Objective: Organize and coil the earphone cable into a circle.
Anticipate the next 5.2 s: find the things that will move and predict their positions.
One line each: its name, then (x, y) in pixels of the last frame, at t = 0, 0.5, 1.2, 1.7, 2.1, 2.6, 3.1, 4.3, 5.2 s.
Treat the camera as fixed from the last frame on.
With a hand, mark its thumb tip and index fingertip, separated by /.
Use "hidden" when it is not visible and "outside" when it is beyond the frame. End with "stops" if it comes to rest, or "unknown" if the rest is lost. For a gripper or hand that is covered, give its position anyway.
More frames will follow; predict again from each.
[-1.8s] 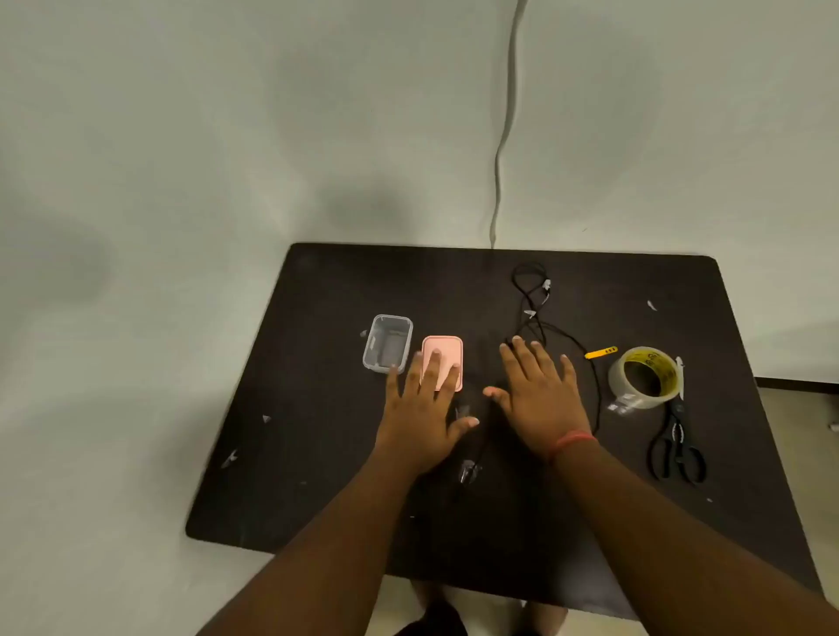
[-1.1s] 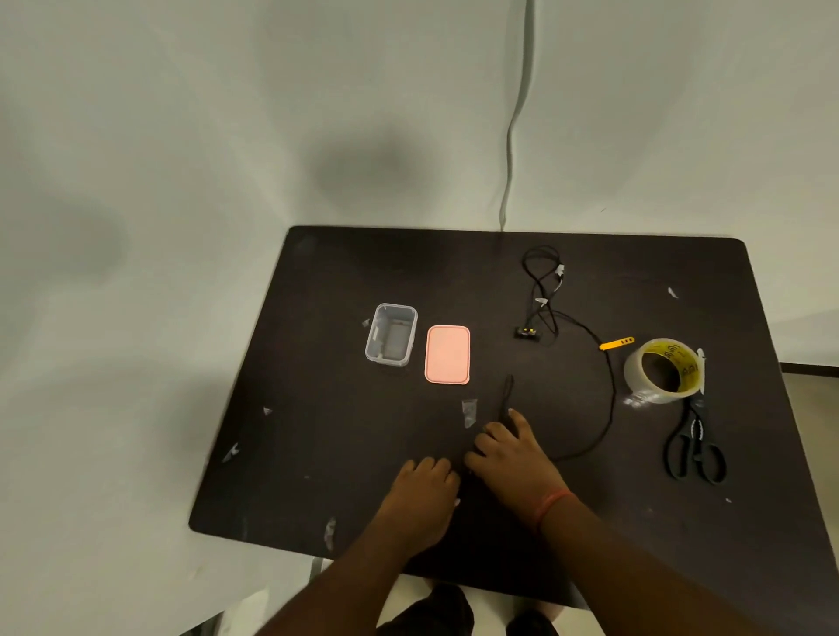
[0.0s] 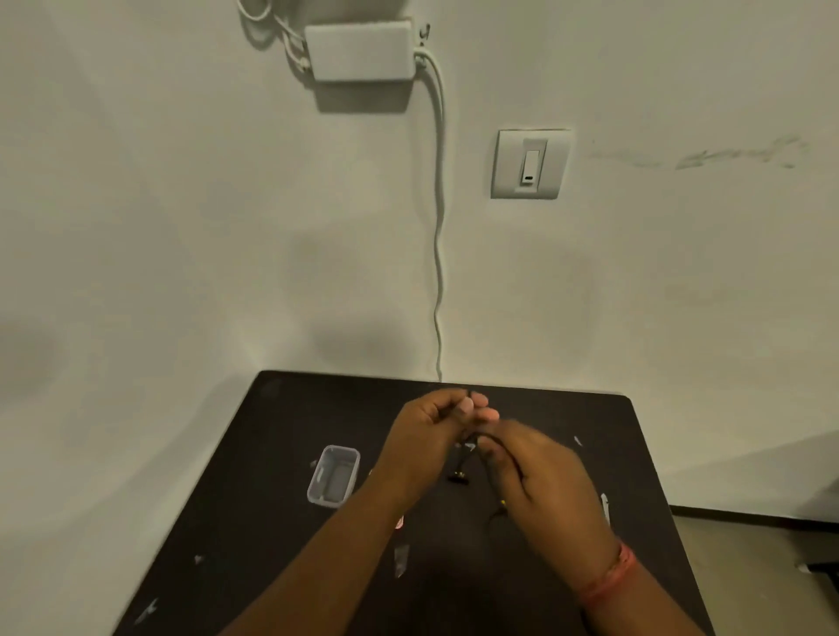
black earphone cable: (472, 439) (494, 444) (494, 436) (518, 458) (453, 415) (497, 448) (472, 438) (495, 472) (494, 487)
left hand: (467, 403)/(483, 401) (482, 402)/(503, 403) (482, 400)/(509, 394) (497, 436)/(525, 441) (450, 379)/(473, 369) (485, 406)/(513, 407) (461, 401)/(483, 399) (481, 420)/(515, 431) (486, 411)/(510, 436)
right hand: (483, 441)/(470, 441) (490, 455)/(483, 465) (490, 444)/(481, 450) (503, 363)/(505, 375) (458, 472)/(463, 482) (491, 400)/(487, 424) (482, 427)/(489, 445) (499, 378)/(491, 374) (498, 440)/(497, 433)

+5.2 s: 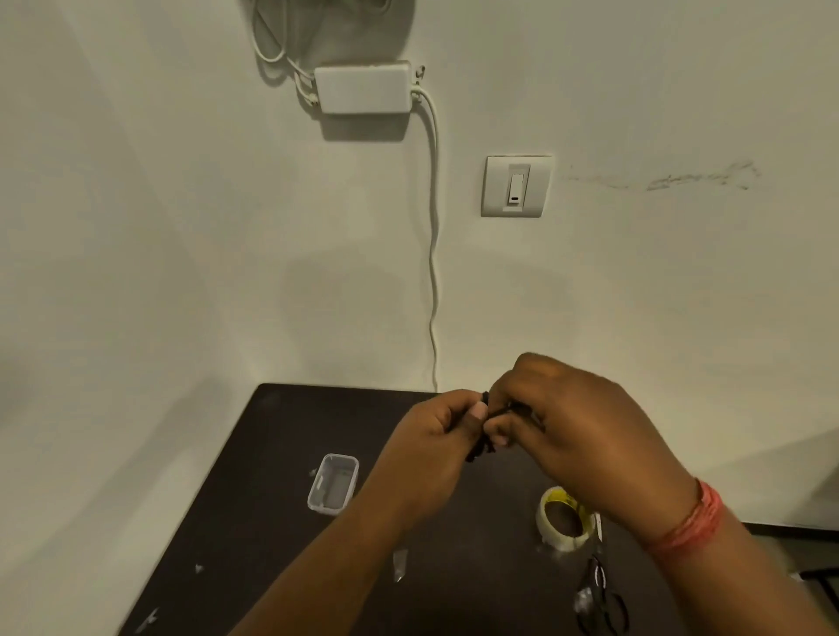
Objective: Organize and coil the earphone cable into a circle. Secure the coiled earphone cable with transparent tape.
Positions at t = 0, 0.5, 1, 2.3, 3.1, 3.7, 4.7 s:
black earphone cable: (482, 430) (487, 407) (450, 385) (465, 430) (488, 515) (474, 546) (466, 496)
roll of transparent tape: (565, 518) (565, 518) (565, 518) (565, 518) (565, 518) (574, 518) (506, 529)
left hand: (478, 402)/(500, 424) (482, 385)/(504, 405) (444, 362)/(466, 364) (457, 401)/(479, 420) (483, 491)/(503, 502) (471, 526)/(486, 537) (486, 496)/(467, 487)
right hand: (489, 423)/(488, 417) (487, 396)/(477, 415) (453, 439)/(439, 413) (477, 423)/(457, 424) (500, 509)/(486, 506) (586, 554)/(575, 538) (510, 522)/(501, 516)

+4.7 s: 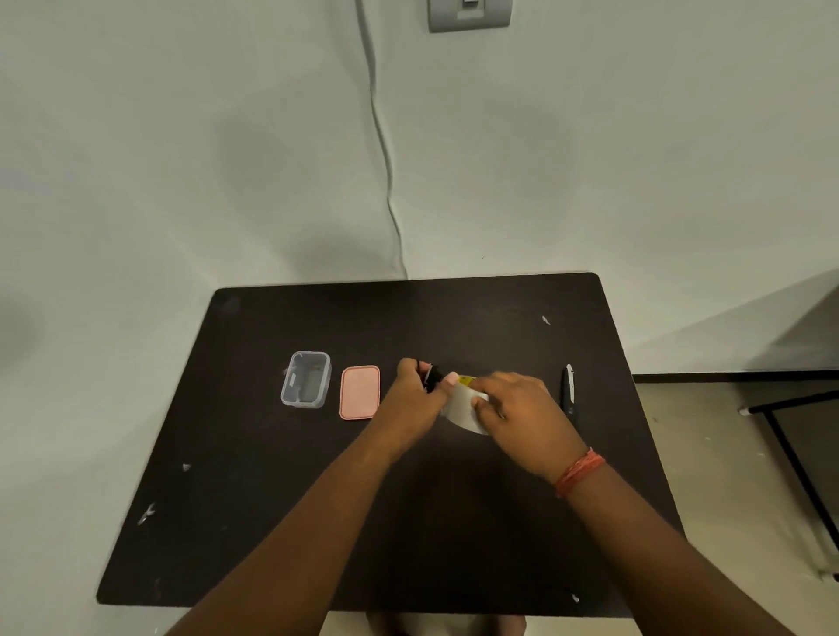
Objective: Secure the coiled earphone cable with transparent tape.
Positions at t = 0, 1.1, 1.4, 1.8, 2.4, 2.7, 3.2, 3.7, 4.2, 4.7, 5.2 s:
black earphone cable: (431, 376) (411, 387) (412, 396) (432, 412) (435, 410) (425, 414) (421, 417) stops
roll of transparent tape: (468, 404) (440, 413) (443, 420) (462, 435) (464, 434) (460, 437) stops
black-handled scissors: (568, 400) (568, 400) (568, 400) (567, 421) (499, 462) (463, 489) (429, 496) (422, 498) (424, 493) stops
left hand: (451, 374)/(432, 367) (419, 390)/(417, 381) (417, 399)/(415, 390) (438, 420)/(436, 407) (434, 420)/(432, 410) (420, 423)/(416, 413) (416, 428)/(412, 418) stops
right hand: (475, 396)/(467, 392) (495, 409)/(499, 394) (563, 474)/(585, 467) (553, 457)/(573, 463) (495, 499)/(484, 527) (469, 535)/(456, 565) (439, 540)/(427, 573) (430, 550)/(423, 573) stops

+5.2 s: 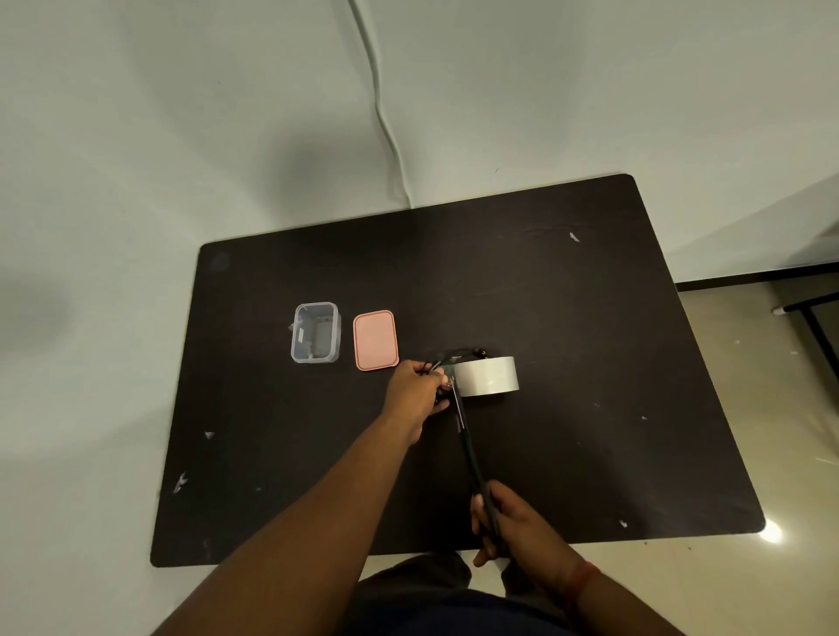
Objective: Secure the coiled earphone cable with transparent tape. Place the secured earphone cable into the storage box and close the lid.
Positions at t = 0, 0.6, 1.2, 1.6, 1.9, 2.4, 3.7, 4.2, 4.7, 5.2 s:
black earphone cable: (442, 362) (440, 369) (439, 370) (435, 367) (434, 367) (436, 369) (422, 376) (466, 375) (460, 339) (466, 349)
roll of transparent tape: (486, 376) (489, 379) (491, 379) (487, 378) (487, 379) (486, 379) (537, 347) (548, 344) stops
black-handled scissors: (469, 450) (469, 452) (471, 446) (473, 463) (533, 436) (573, 356) (563, 356) stops
left hand: (440, 375)/(434, 368) (440, 378)/(436, 372) (441, 382)/(437, 371) (433, 377)/(431, 368) (432, 375)/(431, 368) (435, 381)/(433, 369) (421, 377)/(419, 366) (458, 367)/(462, 354) (438, 319)/(445, 310) (447, 323)/(461, 322)
right hand: (472, 502)/(472, 516) (472, 498)/(469, 505) (473, 483)/(470, 496) (486, 512)/(485, 519) (542, 474)/(543, 475) (572, 386)/(592, 391) (541, 371)/(541, 366) (478, 338)/(446, 340) (469, 324)/(445, 329) (462, 334)/(458, 328)

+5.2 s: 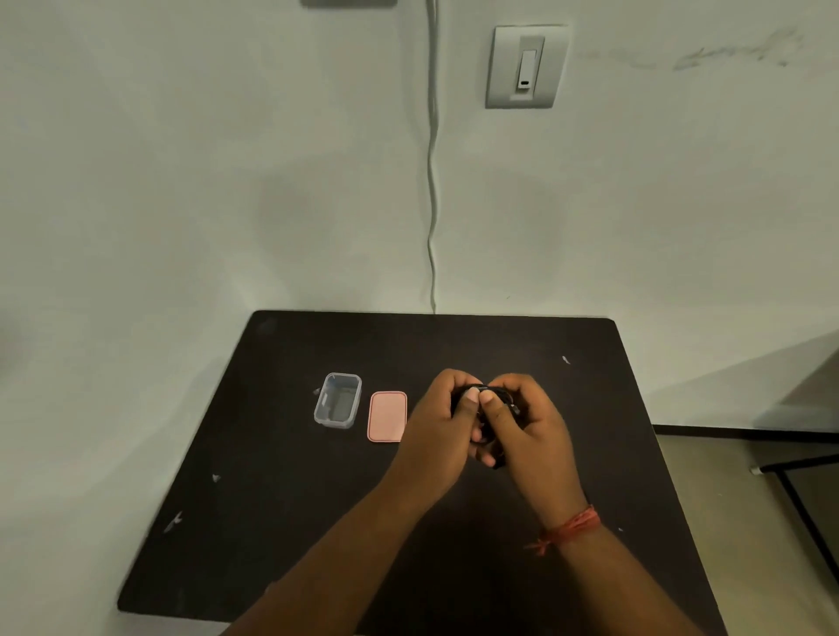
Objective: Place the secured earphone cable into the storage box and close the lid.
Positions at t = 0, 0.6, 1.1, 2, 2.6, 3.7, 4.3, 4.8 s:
black earphone cable: (485, 409) (508, 426) (537, 433) (526, 420) (434, 380) (332, 380) (328, 386) (330, 394)
left hand: (473, 389)/(483, 390) (499, 401)/(503, 403) (527, 408)/(537, 411) (519, 408)/(517, 392) (428, 357)/(426, 356) (314, 383)/(322, 384) (313, 386)/(318, 391) (322, 394)/(319, 388)
right hand: (484, 397)/(482, 392) (515, 406)/(508, 414) (541, 414)/(539, 421) (534, 405)/(533, 408) (438, 364)/(433, 368) (328, 384)/(342, 373) (328, 390)/(338, 370) (335, 393)/(337, 383)

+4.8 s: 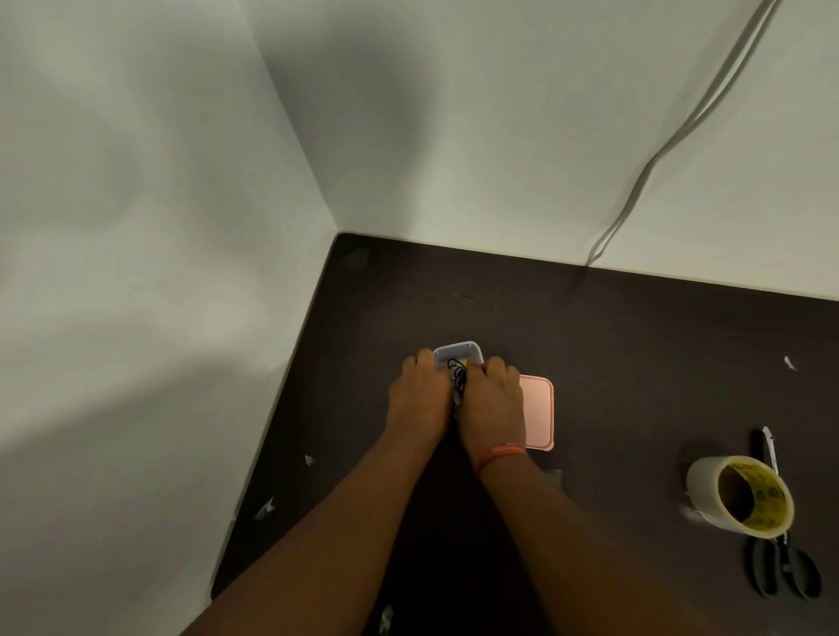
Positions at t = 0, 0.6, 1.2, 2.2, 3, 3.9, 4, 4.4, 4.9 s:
black earphone cable: (458, 378) (459, 376) (474, 384) (475, 384) hidden hidden hidden hidden hidden
pink box lid: (532, 412) (532, 412) (519, 410) (545, 402) (578, 346) (475, 374) (474, 376) (470, 378) (467, 379)
clear plastic box: (460, 374) (460, 378) (475, 380) (502, 404) (502, 404) (502, 404) hidden hidden hidden
left hand: (449, 378)/(441, 364) (455, 361)/(451, 370) (453, 372)/(458, 359) (569, 374)/(557, 392) (560, 317)/(554, 325) (451, 363)/(448, 352) (451, 364)/(448, 354) (446, 366)/(443, 359) (441, 370)/(438, 363)
right hand: (468, 381)/(468, 363) (468, 370)/(468, 350) (529, 381)/(525, 375) (561, 406)/(563, 411) (629, 346)/(627, 353) (503, 375)/(503, 367) (500, 379)/(501, 371) (500, 383)/(500, 375) (492, 385)/(496, 382)

